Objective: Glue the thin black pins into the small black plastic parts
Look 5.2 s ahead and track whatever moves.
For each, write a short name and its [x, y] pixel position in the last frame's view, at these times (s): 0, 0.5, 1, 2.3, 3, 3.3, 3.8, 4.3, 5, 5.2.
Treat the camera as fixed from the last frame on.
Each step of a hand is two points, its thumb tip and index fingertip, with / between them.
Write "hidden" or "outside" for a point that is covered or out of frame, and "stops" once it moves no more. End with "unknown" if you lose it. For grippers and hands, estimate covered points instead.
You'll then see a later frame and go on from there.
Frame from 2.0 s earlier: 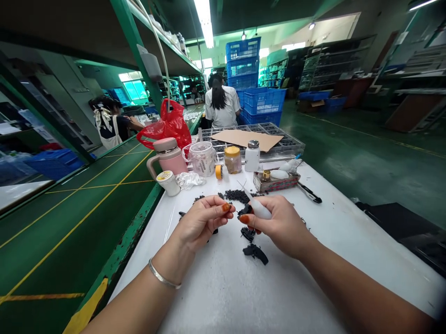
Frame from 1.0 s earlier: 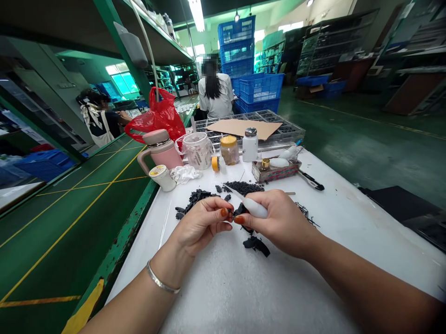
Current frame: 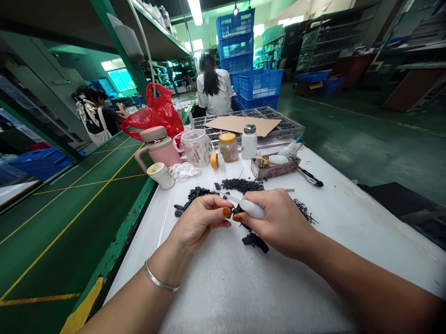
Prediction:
white glue bottle with needle tip: [251, 209] [249, 212] [250, 205] [245, 220] [249, 205] [253, 201] [255, 203] [257, 194] [254, 192] [254, 203]
small black plastic part: [236, 211] [235, 213] [236, 211] [233, 228] [234, 210] [231, 205] [233, 206] [226, 201] [235, 201] [234, 205]
left hand: [234, 209]/[230, 207] [234, 212]/[231, 210] [231, 212]/[229, 212] [228, 233]/[224, 228] [228, 214]/[227, 214] [225, 210]/[224, 209] [230, 211]/[224, 213] [234, 212]/[232, 210] [234, 207]/[230, 199] [232, 207]/[233, 199]
right hand: [240, 214]/[259, 222] [240, 217]/[256, 224] [235, 217]/[254, 223] [234, 235]/[250, 241] [229, 219]/[242, 225] [230, 212]/[239, 219] [238, 210]/[244, 221] [241, 201]/[244, 209] [237, 196]/[237, 200] [235, 202]/[238, 209]

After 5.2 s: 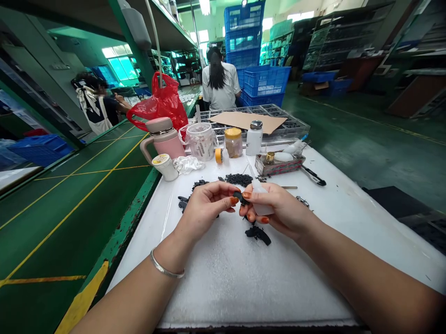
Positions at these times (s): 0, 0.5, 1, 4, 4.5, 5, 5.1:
small black plastic part: [241, 198] [241, 202] [239, 198] hidden hidden [234, 210] [235, 206]
right hand: [243, 194]/[245, 201] [245, 205]/[255, 211] [241, 200]/[250, 208] unknown

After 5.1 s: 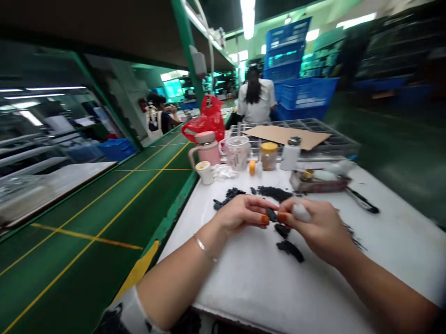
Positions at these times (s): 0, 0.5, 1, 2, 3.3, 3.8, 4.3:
white glue bottle with needle tip: [300, 212] [291, 221] [298, 206] [288, 219] [298, 208] [299, 209] [297, 212]
small black plastic part: [272, 215] [273, 228] [274, 240] [273, 222] [272, 203] stops
left hand: [271, 222]/[279, 209] [269, 212]/[269, 205] [274, 250]/[281, 236] [283, 235]/[274, 219] [282, 217]/[273, 197] [280, 218]/[274, 199] [281, 221]/[274, 201]
right hand: [279, 212]/[283, 220] [290, 231]/[283, 233] [289, 213]/[287, 216] [279, 220]/[273, 220] [278, 211]/[283, 220] [278, 213]/[281, 222] [277, 212]/[280, 222]

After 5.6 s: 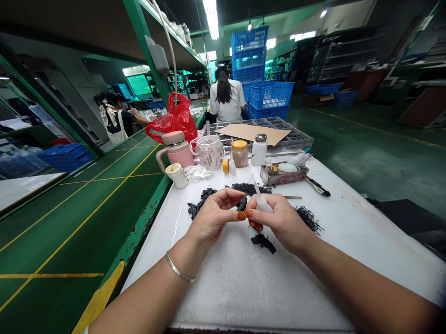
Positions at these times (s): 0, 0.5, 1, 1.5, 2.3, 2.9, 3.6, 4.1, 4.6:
white glue bottle with needle tip: [263, 205] [263, 207] [263, 208] [263, 209] [262, 207] [274, 205] [277, 205] stops
left hand: [249, 216]/[243, 197] [249, 215]/[243, 197] [249, 215]/[243, 197] [249, 215]/[244, 197] [248, 217]/[243, 199] [239, 200]/[245, 196] [248, 213]/[247, 196] [245, 204]/[254, 205] [242, 200]/[254, 207]
right hand: [245, 212]/[251, 218] [246, 213]/[253, 220] [248, 214]/[254, 221] [249, 215]/[256, 223] [245, 212]/[252, 222] [255, 204]/[254, 211] [255, 202]/[255, 206] [256, 201]/[259, 205] [258, 203]/[261, 206]

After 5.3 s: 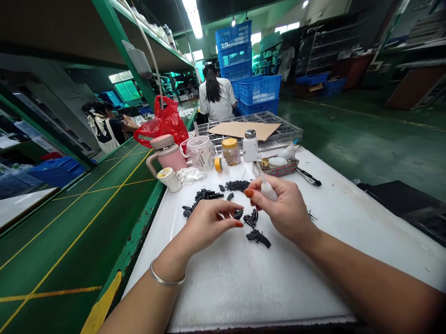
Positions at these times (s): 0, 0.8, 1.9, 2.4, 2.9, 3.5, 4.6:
white glue bottle with needle tip: [268, 190] [274, 178] [287, 176] [286, 191] [285, 190] [287, 192] [265, 192]
small black plastic part: [238, 214] [240, 237] stops
left hand: [243, 222]/[246, 210] [226, 202]/[233, 198] [225, 196]/[225, 187] [232, 204]/[231, 192] [231, 206]/[226, 190] [231, 209]/[226, 192] [233, 205]/[232, 195]
right hand: [246, 190]/[251, 196] [254, 177]/[259, 184] [285, 188]/[280, 187] [289, 205]/[283, 201] [289, 203]/[286, 201] [293, 204]/[290, 204] [248, 198]/[246, 201]

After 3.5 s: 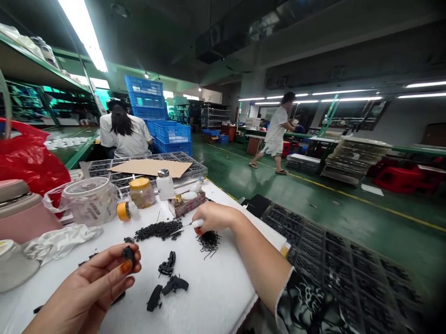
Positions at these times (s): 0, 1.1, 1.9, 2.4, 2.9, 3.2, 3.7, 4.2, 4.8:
white glue bottle with needle tip: [198, 223] [174, 230] [165, 243] [163, 246] [166, 237] [166, 218] [182, 207] [176, 214] [177, 213]
small black plastic part: [129, 255] [132, 257] [141, 260] [137, 272] [137, 266] [133, 260] [139, 264] [144, 264] [145, 264]
thin black pin: hidden [150, 244] [148, 258] hidden hidden hidden hidden hidden hidden
left hand: [136, 265]/[132, 246] [138, 260]/[138, 247] [148, 264]/[146, 259] [146, 274]/[142, 271] [144, 270]/[143, 261] [140, 260]/[144, 255] [147, 264]/[150, 259] [150, 267]/[154, 261] [151, 266]/[155, 260]
right hand: [203, 232]/[201, 233] [158, 243]/[156, 247] [154, 255]/[155, 249] [146, 270]/[149, 259] [146, 259]/[155, 247] [165, 217]/[160, 216] [173, 211]/[179, 210] [168, 216]/[174, 219] [170, 212]/[176, 217]

